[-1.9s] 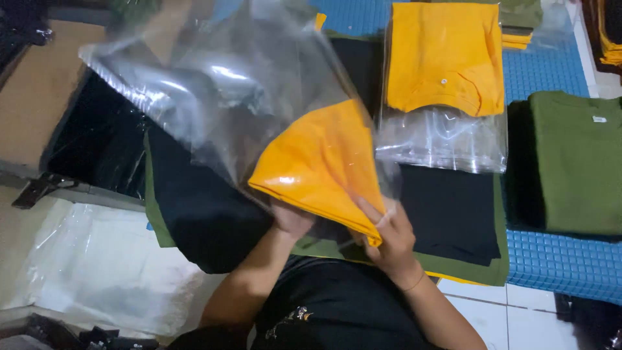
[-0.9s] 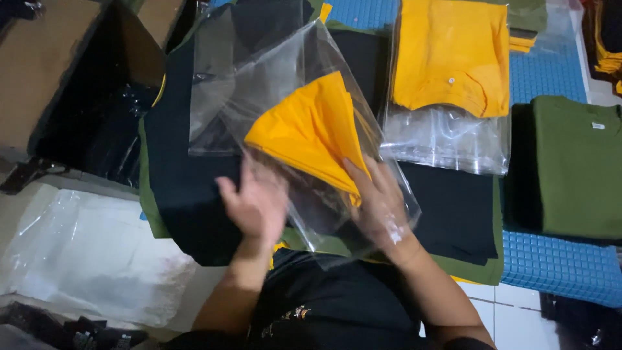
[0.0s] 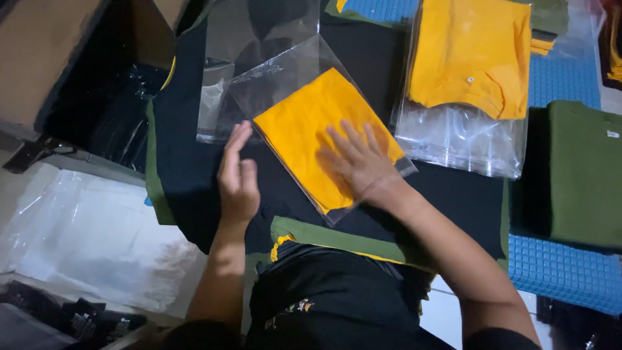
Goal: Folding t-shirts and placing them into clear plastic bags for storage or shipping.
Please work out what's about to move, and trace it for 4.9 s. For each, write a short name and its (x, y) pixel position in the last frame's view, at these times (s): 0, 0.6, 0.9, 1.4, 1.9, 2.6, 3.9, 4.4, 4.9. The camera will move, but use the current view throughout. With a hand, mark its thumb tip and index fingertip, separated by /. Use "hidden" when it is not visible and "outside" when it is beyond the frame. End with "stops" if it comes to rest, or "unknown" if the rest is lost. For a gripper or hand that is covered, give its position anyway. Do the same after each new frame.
folded yellow t-shirt: (326, 136) (323, 132) (326, 129) (308, 109) (287, 88) (315, 122) (499, 58) (491, 65) (462, 65)
clear plastic shirt bag: (321, 128) (322, 126) (325, 123) (312, 119) (304, 114) (320, 149) (494, 86) (479, 92) (454, 94)
left hand: (247, 159)/(251, 128) (294, 155)/(275, 135) (336, 213)/(309, 165) (326, 211)/(328, 184) (326, 206)/(324, 179) (284, 176)/(286, 176) (439, 35)/(432, 21) (485, 11)/outside (471, 34)/(469, 8)
right hand: (333, 174)/(318, 150) (306, 171)/(314, 129) (325, 187)/(323, 146) (319, 156)/(312, 131) (302, 137)/(294, 111) (346, 273)/(335, 231) (542, 66)/(548, 65) (538, 13)/(553, 13) (486, 33)/(499, 7)

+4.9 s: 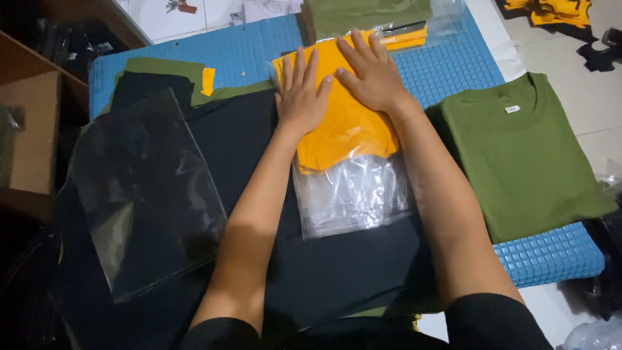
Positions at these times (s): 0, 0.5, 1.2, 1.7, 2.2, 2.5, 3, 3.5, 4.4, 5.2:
folded yellow t-shirt: (337, 107) (352, 89) (343, 88) (347, 91) (352, 95) (351, 100) (344, 109) (349, 105) (326, 143) (339, 159)
clear plastic shirt bag: (344, 136) (359, 123) (348, 119) (356, 124) (360, 131) (360, 134) (354, 143) (359, 142) (359, 166) (365, 167)
stack of bagged yellow t-shirts: (347, 144) (347, 144) (347, 144) (356, 132) (359, 139) (359, 140) (354, 149) (359, 148) (357, 177) (363, 176)
left hand: (327, 78)/(314, 53) (326, 74)/(312, 47) (316, 75)/(304, 48) (288, 56)/(274, 40) (291, 63)/(272, 49) (293, 61)/(302, 67) (281, 74)/(275, 65) (293, 62)/(290, 74) (251, 105)/(236, 107) (277, 135)/(280, 139)
right hand: (339, 73)/(341, 41) (411, 30)/(414, 6) (377, 38)/(379, 18) (409, 40)/(413, 27) (401, 98)/(408, 87) (401, 103)/(410, 107) (396, 112)/(404, 102) (398, 111)/(402, 123) (468, 197)/(477, 201) (435, 196)/(438, 150)

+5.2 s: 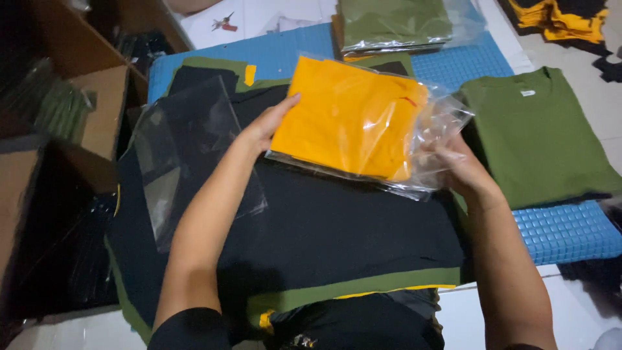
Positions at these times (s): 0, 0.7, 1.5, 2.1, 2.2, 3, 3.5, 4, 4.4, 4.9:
folded yellow t-shirt: (350, 119) (320, 140) (350, 66) outside outside stops
clear plastic shirt bag: (371, 126) (348, 142) (364, 71) outside outside outside stops
stack of bagged yellow t-shirts: (369, 132) (347, 145) (364, 75) outside (377, 4) (381, 1) stops
empty clear plastic bag: (194, 160) (194, 160) (194, 160) (194, 160) (194, 160) (194, 160) (194, 160) (194, 160) (171, 169) (185, 163)
left hand: (300, 97)/(301, 109) (265, 132)/(264, 139) (296, 64)/(292, 66) outside/(323, 1) outside/(324, 12) outside (275, 163)/(267, 130) (143, 223)/(108, 221) (127, 220)/(122, 218) (165, 216)/(144, 205)
right hand: (431, 147)/(435, 114) (445, 115)/(435, 118) (422, 72)/(427, 77) outside outside outside (427, 86)/(443, 62) (278, 208)/(277, 192) (252, 202)/(257, 190) (253, 187)/(246, 156)

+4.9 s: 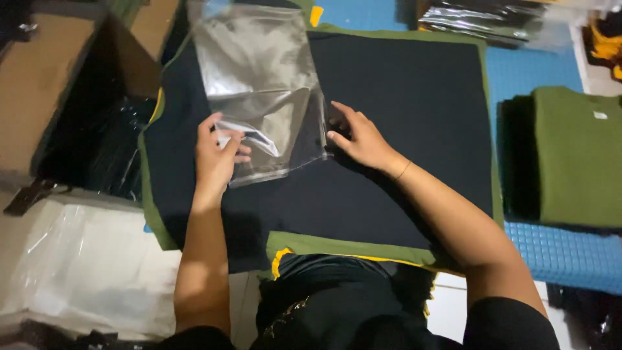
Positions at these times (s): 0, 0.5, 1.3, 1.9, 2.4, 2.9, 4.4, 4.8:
empty clear plastic bag: (260, 92) (253, 156) (101, 259) (101, 243) (119, 228) stops
black t-shirt: (321, 136) (321, 136) (321, 136) (321, 136) (321, 136) (327, 124) (336, 97) (336, 98)
left hand: (236, 136)/(217, 118) (208, 178)/(202, 152) (109, 300)/(111, 292) (83, 255)/(78, 258) (307, 220)/(307, 208) (311, 186)/(300, 194) (157, 16)/(168, 25) (181, 105)/(169, 101)
right hand: (330, 137)/(334, 103) (348, 157)/(342, 136) (345, 162)/(338, 142) (360, 185)/(356, 157) (408, 241)/(408, 212) (412, 228)/(413, 193) (504, 82)/(501, 85) (485, 133)/(506, 114)

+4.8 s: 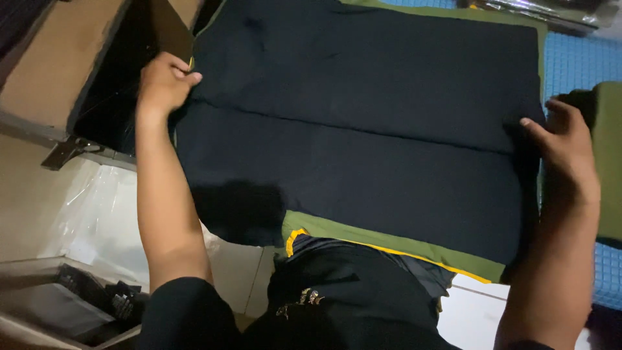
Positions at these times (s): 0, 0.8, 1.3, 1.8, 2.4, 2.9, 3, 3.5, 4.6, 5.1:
black t-shirt: (360, 76) (352, 76) (345, 71) (348, 75) (344, 78) (349, 75) (352, 79) (354, 78) (351, 114) (361, 113)
left hand: (196, 78)/(184, 73) (177, 102)/(170, 103) (170, 110)/(167, 113) (280, 100)/(272, 79) (378, 128)/(381, 88) (259, 123)/(243, 81) (248, 135)/(241, 92) (211, 113)/(223, 89) (264, 73)/(253, 61) (198, 64)/(223, 70)
right hand: (527, 125)/(555, 104) (531, 151)/(562, 123) (539, 161)/(566, 132) (529, 172)/(568, 133) (427, 115)/(447, 86) (458, 142)/(484, 101) (449, 164)/(463, 115) (507, 154)/(510, 125) (313, 108)/(340, 110) (310, 128)/(308, 123)

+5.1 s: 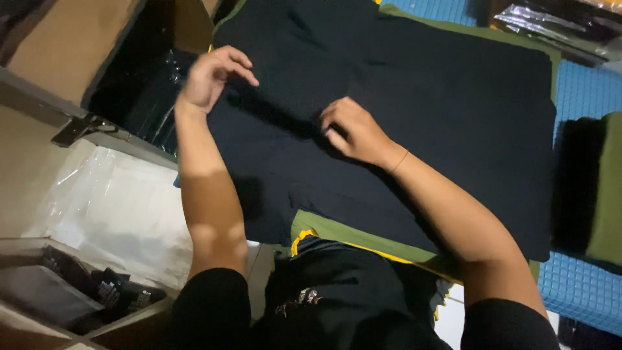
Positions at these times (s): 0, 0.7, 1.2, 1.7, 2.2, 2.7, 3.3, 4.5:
black t-shirt: (374, 122) (363, 122) (371, 122) (362, 109) (363, 106) (387, 126) (374, 155) (376, 163)
left hand: (224, 55)/(248, 64) (253, 94)/(245, 94) (337, 135)/(334, 103) (371, 45)/(365, 34) (361, 36)/(357, 30) (354, 45)/(356, 45) (324, 113)/(336, 103) (232, 59)/(235, 50)
right hand: (329, 131)/(328, 125) (333, 137)/(318, 114) (412, 89)/(429, 62) (502, 80)/(528, 97) (548, 61)/(550, 92) (554, 118)/(573, 113) (496, 155)/(519, 156) (294, 156)/(293, 149)

